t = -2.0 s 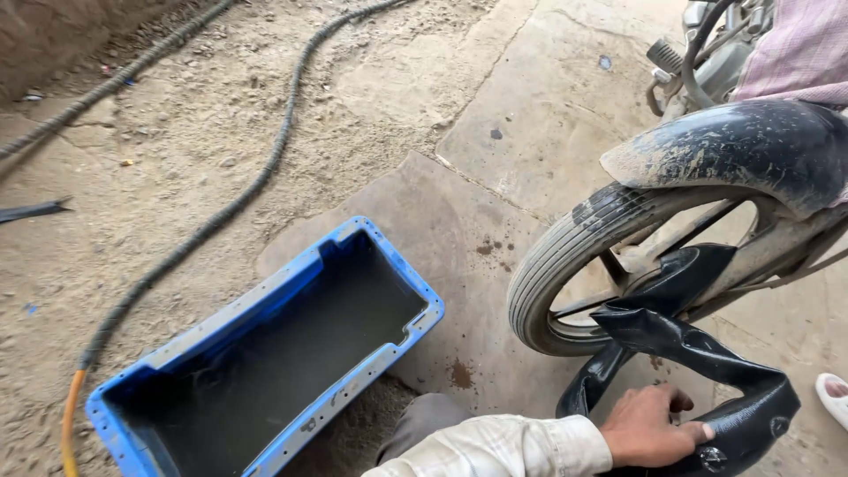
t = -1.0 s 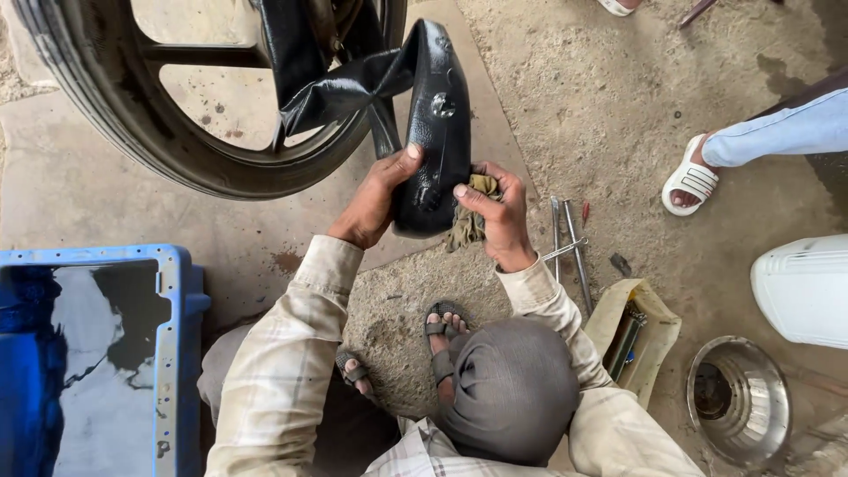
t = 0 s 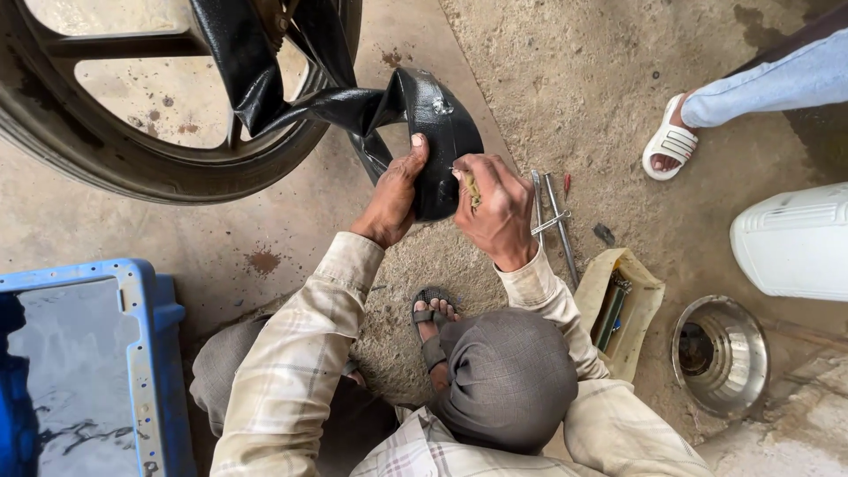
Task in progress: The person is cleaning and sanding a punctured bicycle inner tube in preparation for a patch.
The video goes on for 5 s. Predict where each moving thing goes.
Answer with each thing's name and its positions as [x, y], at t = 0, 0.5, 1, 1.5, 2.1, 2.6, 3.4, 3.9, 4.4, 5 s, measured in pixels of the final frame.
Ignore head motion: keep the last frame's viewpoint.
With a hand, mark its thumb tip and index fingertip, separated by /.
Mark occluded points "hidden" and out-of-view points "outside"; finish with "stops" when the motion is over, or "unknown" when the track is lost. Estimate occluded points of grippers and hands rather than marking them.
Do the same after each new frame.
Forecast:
black rubber inner tube: [431, 119] [430, 142] [448, 152] [430, 151] [384, 140] [369, 144] [376, 164] [364, 160] [367, 165] [337, 163]
dirty olive rag: [472, 189] [540, 232] [660, 321] [591, 247] [415, 154] [402, 168] [418, 163] [410, 205] [410, 197] [368, 148]
left hand: [416, 137]/[453, 159] [417, 158]/[440, 161] [441, 169]/[461, 165] [427, 163]/[445, 169] [399, 159]/[433, 158] [385, 169]/[420, 170] [389, 182]/[424, 178] [373, 180]/[413, 174] [372, 186]/[411, 177] [359, 186]/[397, 173]
right hand: [464, 171]/[464, 161] [538, 209]/[532, 212] [652, 304]/[658, 319] [601, 252]/[603, 235] [426, 139]/[433, 149] [412, 144]/[420, 154] [418, 147]/[425, 154] [407, 193]/[407, 185] [411, 190]/[412, 175] [377, 155]/[384, 144]

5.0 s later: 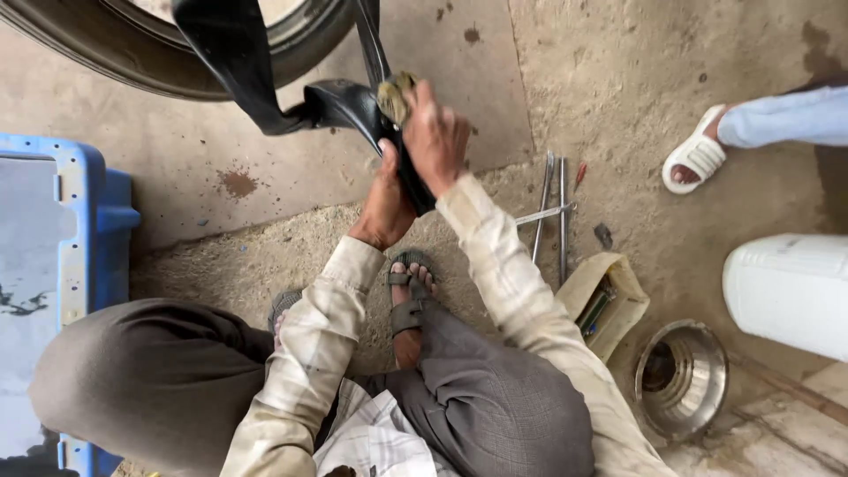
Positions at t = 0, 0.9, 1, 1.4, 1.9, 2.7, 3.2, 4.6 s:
black rubber inner tube: [355, 106] [361, 107] [374, 121] [362, 124] [373, 128] [371, 127] [354, 114] [350, 126]
dirty olive rag: [396, 97] [425, 125] [423, 179] [417, 174] [495, 206] [378, 197] [383, 141] [372, 150]
left hand: [376, 141]/[421, 134] [381, 147]/[424, 144] [379, 151]/[422, 147] [368, 157]/[405, 149] [351, 149]/[411, 138] [365, 158]/[406, 165] [376, 166]/[416, 159] [351, 177]/[395, 159]
right hand: [404, 108]/[415, 96] [414, 142]/[414, 144] [409, 172]/[410, 175] [406, 197]/[404, 188] [523, 230]/[517, 219] [385, 160]/[401, 162] [396, 111]/[407, 115] [411, 133]/[411, 124]

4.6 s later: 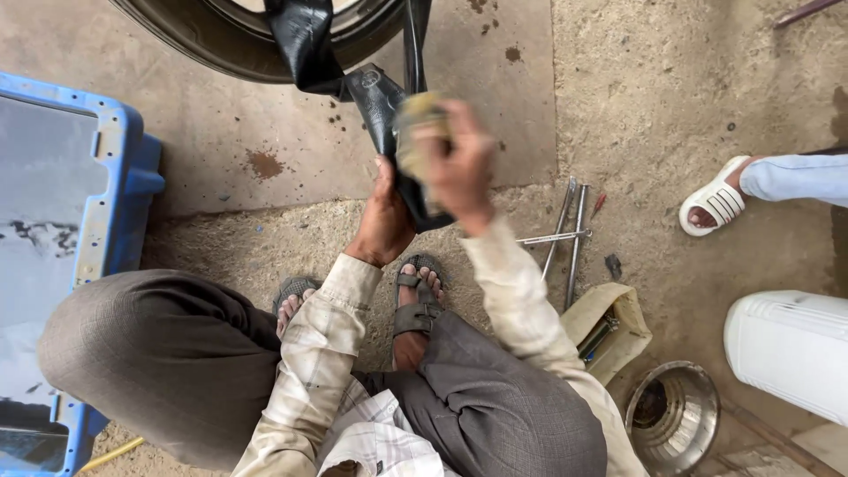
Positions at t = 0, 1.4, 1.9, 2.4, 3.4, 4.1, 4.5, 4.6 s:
black rubber inner tube: [378, 106] [394, 128] [407, 129] [403, 129] [415, 146] stops
dirty olive rag: [419, 130] [412, 194] [420, 239] [608, 369] [570, 364] stops
left hand: [372, 157]/[416, 147] [367, 163]/[407, 148] [375, 164]/[425, 153] [386, 168]/[423, 151] [412, 184]/[424, 184] [420, 186]/[425, 178] [422, 187]/[428, 182] [422, 189]/[430, 184]
right hand: [442, 122]/[441, 113] [414, 180]/[418, 178] [436, 241]/[437, 242] [632, 350]/[636, 363] [470, 173]/[469, 195] [465, 176]/[473, 203] stops

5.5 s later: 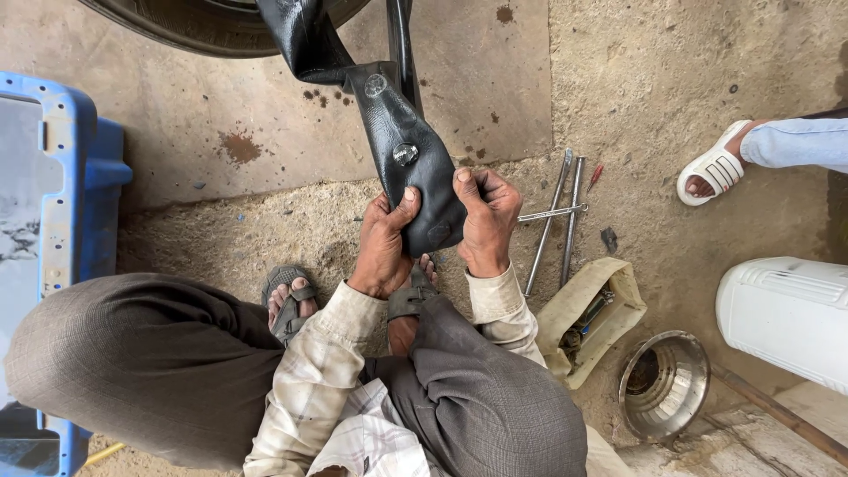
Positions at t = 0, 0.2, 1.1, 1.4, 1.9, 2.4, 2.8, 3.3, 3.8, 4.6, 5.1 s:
black rubber inner tube: [403, 151] [411, 148] [429, 151] [443, 167] [434, 126] [407, 123] [366, 95] [386, 132] [389, 129] [397, 127] [376, 115]
wooden sanding block: [592, 311] [592, 311] [592, 311] [592, 311] [610, 313] [685, 328] [459, 130] [498, 206] [462, 225] [461, 227] [499, 220]
left hand: [413, 188]/[426, 185] [413, 181]/[429, 180] [414, 171]/[432, 154] [430, 191]/[431, 149] [415, 145]/[432, 123] [378, 152]/[412, 131] [369, 161]/[413, 143] [359, 164]/[388, 153] [387, 178]/[391, 168] [415, 215]/[411, 192] [407, 206]/[393, 170]
right hand: [462, 171]/[459, 187] [466, 169]/[462, 184] [477, 190]/[470, 194] [618, 307]/[618, 298] [608, 315]/[618, 320] [701, 331]/[749, 346] [390, 124]/[424, 81] [505, 148]/[490, 139] [441, 190]/[456, 156] [451, 188]/[461, 159] [530, 185]/[501, 162]

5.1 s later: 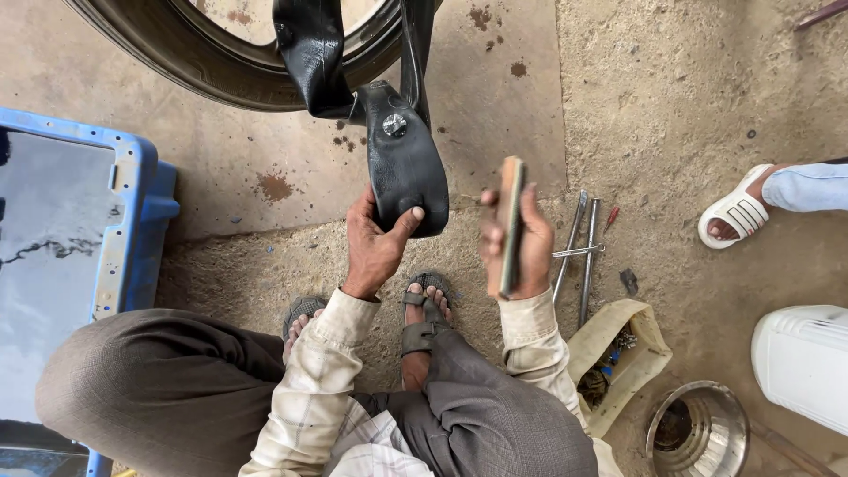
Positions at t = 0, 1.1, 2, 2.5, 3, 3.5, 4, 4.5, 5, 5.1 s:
black rubber inner tube: [394, 127] [406, 115] [410, 121] [419, 129] [420, 141] [422, 146] [433, 140] [444, 133] [430, 147] [424, 132]
wooden sanding block: [509, 227] [445, 192] [457, 169] [465, 136] [477, 108] [515, 108] [543, 150] [497, 218] [449, 263] [459, 184]
left hand: [421, 210]/[409, 178] [436, 219]/[441, 190] [436, 230]/[444, 215] [436, 229]/[445, 215] [440, 227]/[445, 208] [432, 225]/[438, 206] [435, 228]/[439, 199] [441, 226]/[445, 209] [437, 231]/[444, 215] [437, 235]/[449, 218]
right hand: [537, 192]/[510, 171] [437, 154]/[458, 121] [448, 146]/[456, 128] [460, 103]/[478, 88] [474, 83]/[492, 67] [500, 88]/[521, 82] [518, 123]/[546, 100] [503, 177]/[528, 164] [457, 202]/[464, 174] [454, 157]/[473, 136]

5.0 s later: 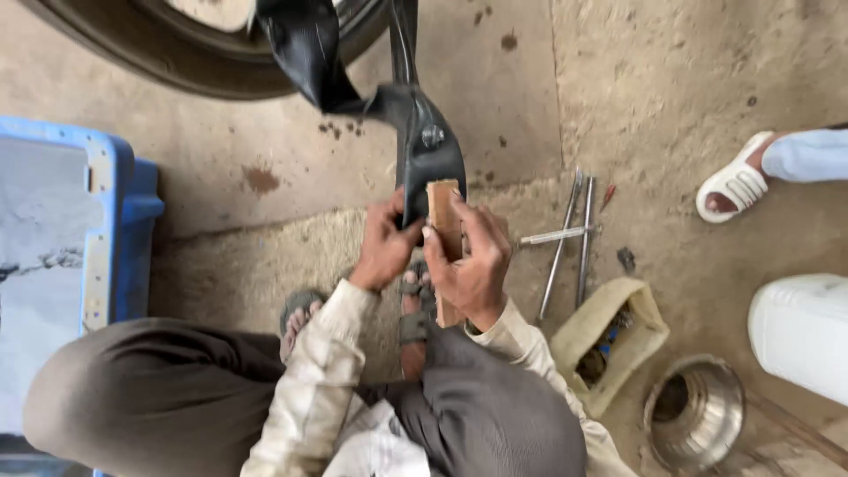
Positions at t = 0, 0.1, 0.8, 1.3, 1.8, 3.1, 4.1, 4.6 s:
black rubber inner tube: [424, 133] [418, 116] [438, 127] [434, 128] [434, 138] [440, 142] [426, 148] [418, 126]
wooden sanding block: [445, 252] [454, 170] [526, 163] [475, 226] [443, 254] [484, 222] [444, 238] [454, 172]
left hand: [434, 219]/[441, 202] [434, 223]/[446, 205] [445, 214]/[445, 207] [437, 221]/[434, 221] [439, 221]/[438, 219] [432, 227]/[440, 217] [432, 233]/[439, 225] [435, 234]/[444, 222]
right hand: [452, 189]/[459, 160] [449, 143]/[467, 120] [510, 126]/[525, 112] [481, 176]/[504, 161] [449, 197]/[455, 201] [496, 177]/[509, 174] [442, 181]/[452, 166] [454, 148]/[464, 140]

